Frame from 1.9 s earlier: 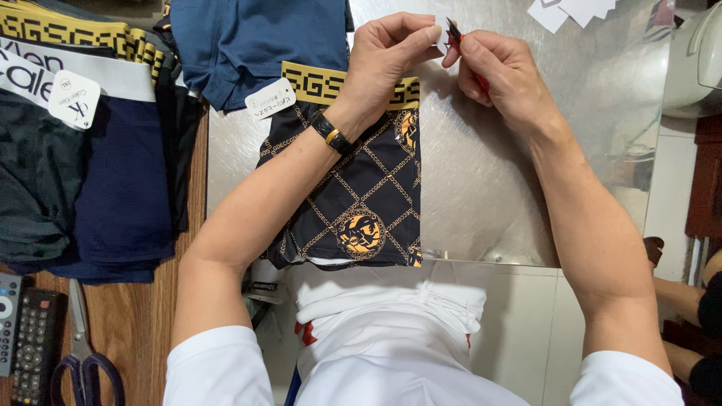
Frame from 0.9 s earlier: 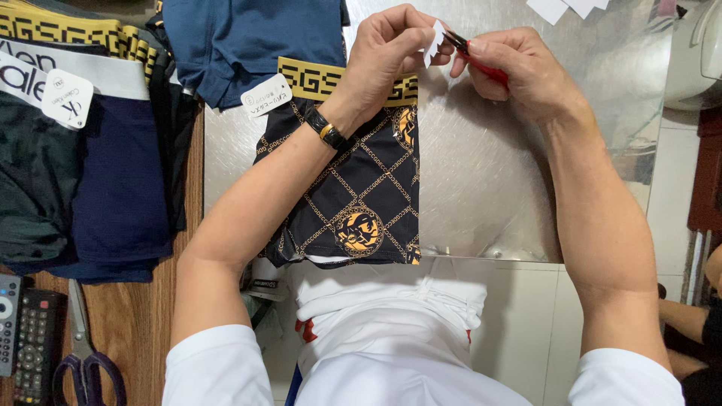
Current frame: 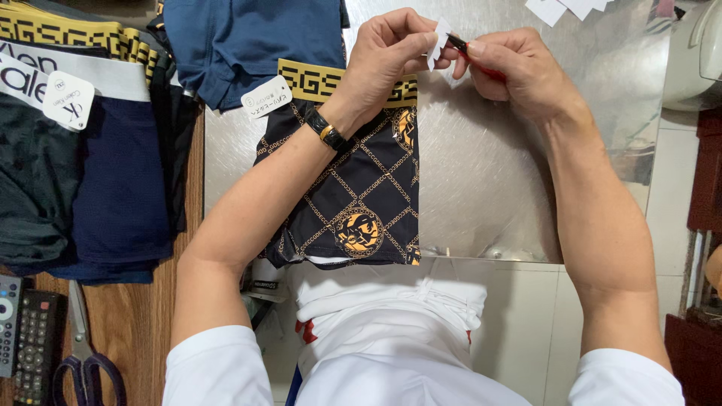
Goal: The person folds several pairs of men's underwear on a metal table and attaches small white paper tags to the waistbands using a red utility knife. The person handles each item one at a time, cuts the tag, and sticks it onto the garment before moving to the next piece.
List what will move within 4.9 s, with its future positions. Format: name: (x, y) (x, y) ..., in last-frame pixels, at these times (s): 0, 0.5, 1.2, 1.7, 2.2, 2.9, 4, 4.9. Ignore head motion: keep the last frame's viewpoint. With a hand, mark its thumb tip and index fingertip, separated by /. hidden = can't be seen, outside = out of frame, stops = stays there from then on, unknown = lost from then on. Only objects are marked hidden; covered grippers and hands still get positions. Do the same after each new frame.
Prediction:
red thread snips: (477, 59) (482, 31) (466, 38) (461, 38) (476, 43) (496, 49) (552, 24) (552, 24)
small notched white paper tag: (438, 44) (434, 32) (433, 36) (434, 38) (421, 26) (427, 30) (444, 49) (429, 87)
left hand: (432, 32)/(437, 38) (428, 20)/(434, 26) (428, 25)/(432, 35) (431, 28)/(432, 40) (409, 9)/(421, 18) (421, 14)/(431, 17) (436, 43)/(436, 42) (398, 95)/(401, 75)
right hand: (475, 47)/(462, 74) (473, 41)/(475, 32) (453, 46)/(468, 36) (453, 47)/(471, 39) unknown

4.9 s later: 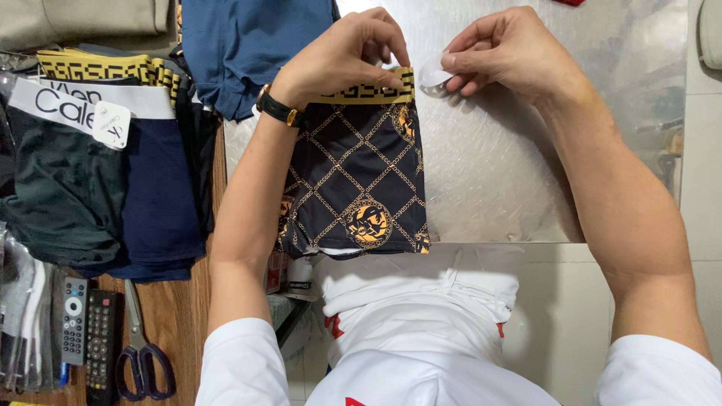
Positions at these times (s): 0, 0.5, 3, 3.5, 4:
black and gold chain-print boxers: (355, 162) (356, 164) (255, 25) stops
small notched white paper tag: (435, 77) (420, 85) hidden hidden hidden
left hand: (403, 87)/(404, 68) (404, 81)/(403, 67) (426, 57)/(407, 50) (427, 66)/(415, 60) (419, 37)/outside
right hand: (447, 58)/(449, 56) (423, 73)/(426, 77) unknown

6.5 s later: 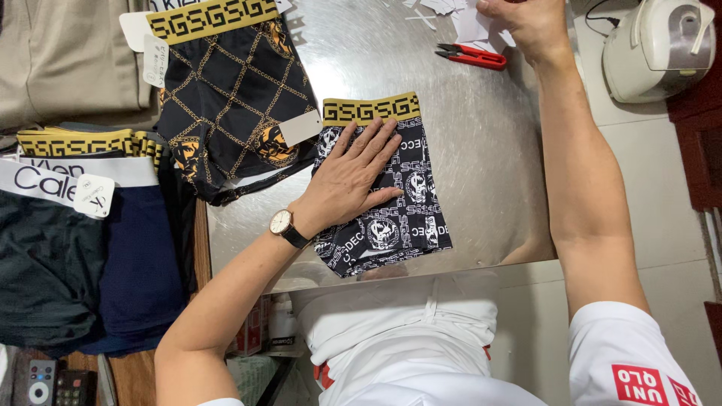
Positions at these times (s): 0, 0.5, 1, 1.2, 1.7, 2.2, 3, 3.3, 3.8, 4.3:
red thread snips: (472, 55) (472, 55) (472, 55) (472, 55) (473, 76) (481, 91) stops
small rectangular white paper slip: hidden hidden hidden (407, 126) (383, 142) (388, 139) (378, 83) (377, 87) (380, 95) (382, 100)

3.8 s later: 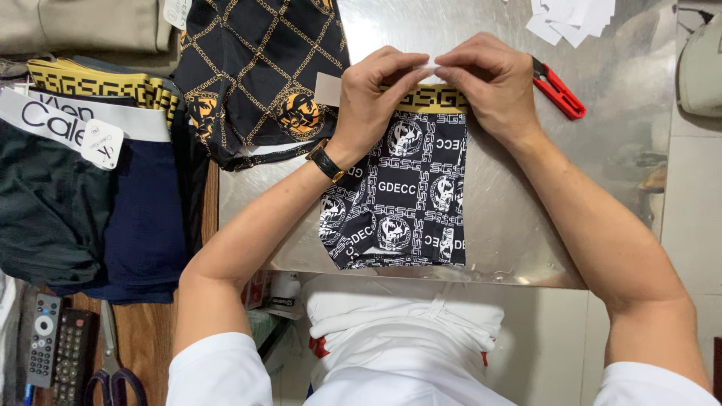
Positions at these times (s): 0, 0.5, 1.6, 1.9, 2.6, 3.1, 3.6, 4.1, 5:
red thread snips: (557, 90) (557, 90) (557, 90) (557, 90) (557, 90) (552, 79) (467, 54) (438, 77) (439, 73)
small rectangular white paper slip: (431, 68) (432, 74) (430, 75) (438, 54) (460, 56) (436, 25) (428, 9) stops
left hand: (424, 73)/(429, 58) (425, 63)/(423, 69) (426, 74)/(426, 71) (423, 58)/(425, 55) (443, 69)/(445, 38) (424, 36)/(435, 30) (417, 24)/(428, 20) (418, 26)/(432, 21) (420, 32)/(434, 25)
right hand: (441, 71)/(441, 60) (444, 62)/(437, 59) (438, 74)/(439, 71) (480, 30)/(477, 28) (478, 41)/(476, 43) (536, 87)/(573, 68) (476, 47)/(455, 45) (451, 66)/(430, 65) (451, 62)/(430, 71)

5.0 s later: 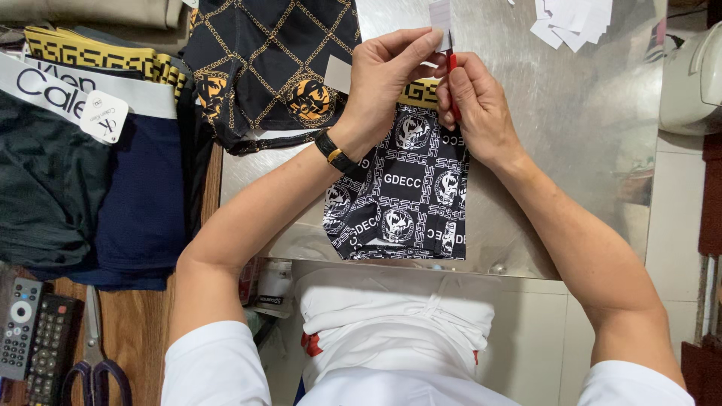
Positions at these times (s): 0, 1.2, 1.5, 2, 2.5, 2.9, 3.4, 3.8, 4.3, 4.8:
red thread snips: (452, 77) (457, 73) (458, 72) (455, 70) (505, 41) (466, 76) (460, 81) (460, 81) (465, 80) (471, 86)
small rectangular white paper slip: (440, 23) (446, 45) (446, 50) (442, 52) (431, 45) (444, 49) (447, 55) (446, 57) (446, 55) (442, 67)
left hand: (430, 39)/(441, 35) (440, 53)/(445, 52) (441, 56)/(445, 56) (437, 58)/(442, 58) (429, 55)/(433, 48) (435, 54)/(444, 52) (439, 56)/(446, 57) (439, 58)/(445, 58) (438, 56)/(445, 56) (438, 65)/(442, 68)
right hand: (457, 70)/(434, 78) (459, 70)/(439, 77) (461, 67)/(440, 74) (456, 66)/(439, 80) (508, 38)/(488, 46) (469, 71)/(446, 74) (466, 71)/(445, 81) (463, 72)/(445, 83) (466, 70)/(445, 83) (469, 74)/(448, 90)

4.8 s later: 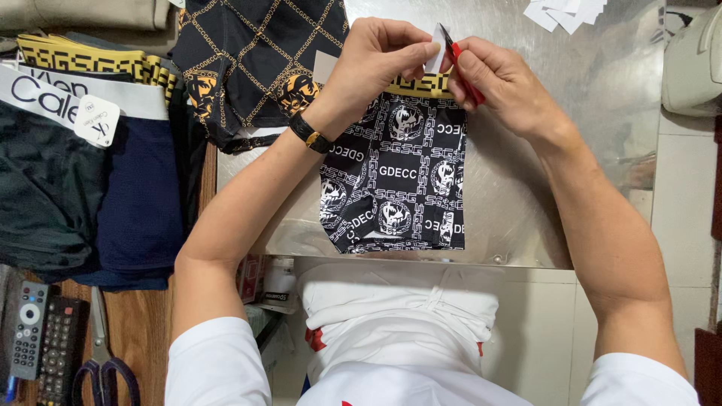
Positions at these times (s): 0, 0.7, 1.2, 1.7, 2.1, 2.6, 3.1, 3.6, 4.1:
red thread snips: (461, 65) (501, 29) (484, 43) (482, 35) (457, 57) (454, 60) (471, 47) (488, 35) (480, 48)
small rectangular white paper slip: (435, 50) (420, 23) (447, 39) (437, 40) (428, 22) (430, 25) (441, 38) (453, 61) (446, 66)
left hand: (431, 47)/(436, 51) (412, 19)/(422, 21) (436, 46)/(443, 38) (435, 49)/(436, 29) (419, 30)/(423, 34) (423, 33)/(428, 38) (436, 45)/(441, 45) (442, 63)/(447, 48) (442, 74)/(442, 66)
right hand: (463, 54)/(443, 74) (502, 2)/(478, 22) (491, 20)/(466, 33) (462, 39)/(463, 61) (469, 41)/(436, 58) (460, 48)/(437, 65) (484, 31)/(456, 49) (463, 44)/(464, 56) (455, 49)/(456, 51)

